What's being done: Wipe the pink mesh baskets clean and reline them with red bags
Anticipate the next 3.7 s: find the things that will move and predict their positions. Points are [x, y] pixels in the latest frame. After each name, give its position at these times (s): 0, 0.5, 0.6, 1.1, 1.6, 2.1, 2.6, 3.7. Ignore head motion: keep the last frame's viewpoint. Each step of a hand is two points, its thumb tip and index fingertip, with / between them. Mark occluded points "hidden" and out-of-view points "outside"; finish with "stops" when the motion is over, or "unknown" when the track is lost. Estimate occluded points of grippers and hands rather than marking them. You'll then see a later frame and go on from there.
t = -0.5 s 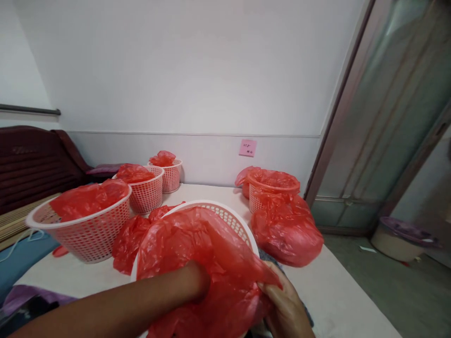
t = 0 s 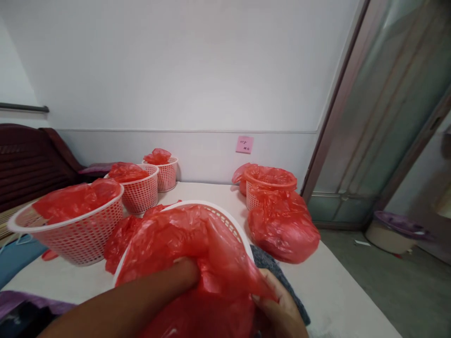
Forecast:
pink mesh basket: [187, 274] [194, 271] [193, 271] [189, 272] [213, 264] [215, 269] [215, 272] [217, 275]
red plastic bag: [197, 274] [201, 265] [203, 264] [193, 262] [213, 249] [214, 255] [211, 259] [213, 260]
right hand: [250, 290]/[248, 280] [254, 275]/[250, 266] [255, 272]/[251, 258] [251, 264]/[250, 252] [265, 233]/[262, 227] [249, 214]/[248, 199] [248, 213]/[247, 220] [250, 216]/[249, 224]

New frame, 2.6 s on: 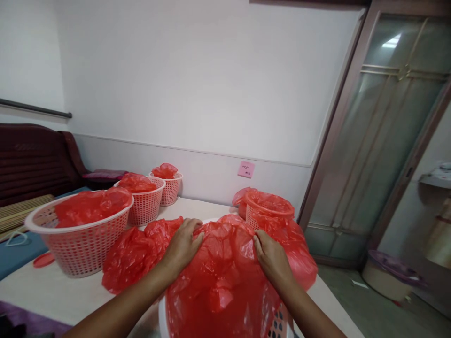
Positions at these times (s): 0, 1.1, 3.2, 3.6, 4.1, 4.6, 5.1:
pink mesh basket: [224, 291] [227, 293] [224, 276] [227, 275] [225, 271] [224, 269] [221, 271]
red plastic bag: [220, 277] [223, 279] [223, 263] [225, 262] [224, 259] [223, 256] [224, 245]
left hand: [201, 232]/[203, 227] [218, 221]/[215, 228] [187, 217]/[188, 223] [185, 232]/[188, 235] [185, 237]/[188, 237] [177, 244]/[177, 236] [171, 254]/[177, 241]
right hand: [255, 236]/[253, 242] [257, 239]/[256, 246] [257, 228]/[260, 239] [258, 231]/[259, 240] [254, 232]/[254, 237] [256, 240]/[256, 245] [259, 250]/[259, 255]

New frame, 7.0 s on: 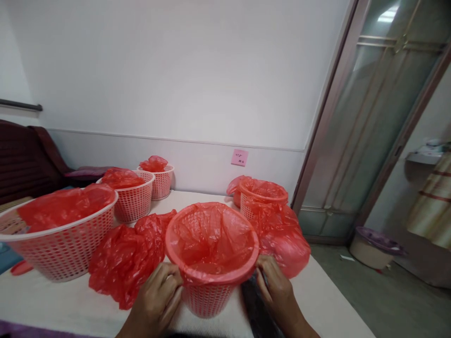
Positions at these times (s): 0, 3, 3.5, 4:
pink mesh basket: [211, 262] [220, 275] [220, 273] [215, 270]
red plastic bag: [212, 243] [219, 269] [220, 267] [214, 265]
right hand: [259, 268]/[251, 266] [242, 222]/[245, 229] [247, 225]/[249, 231] [251, 227]/[252, 233]

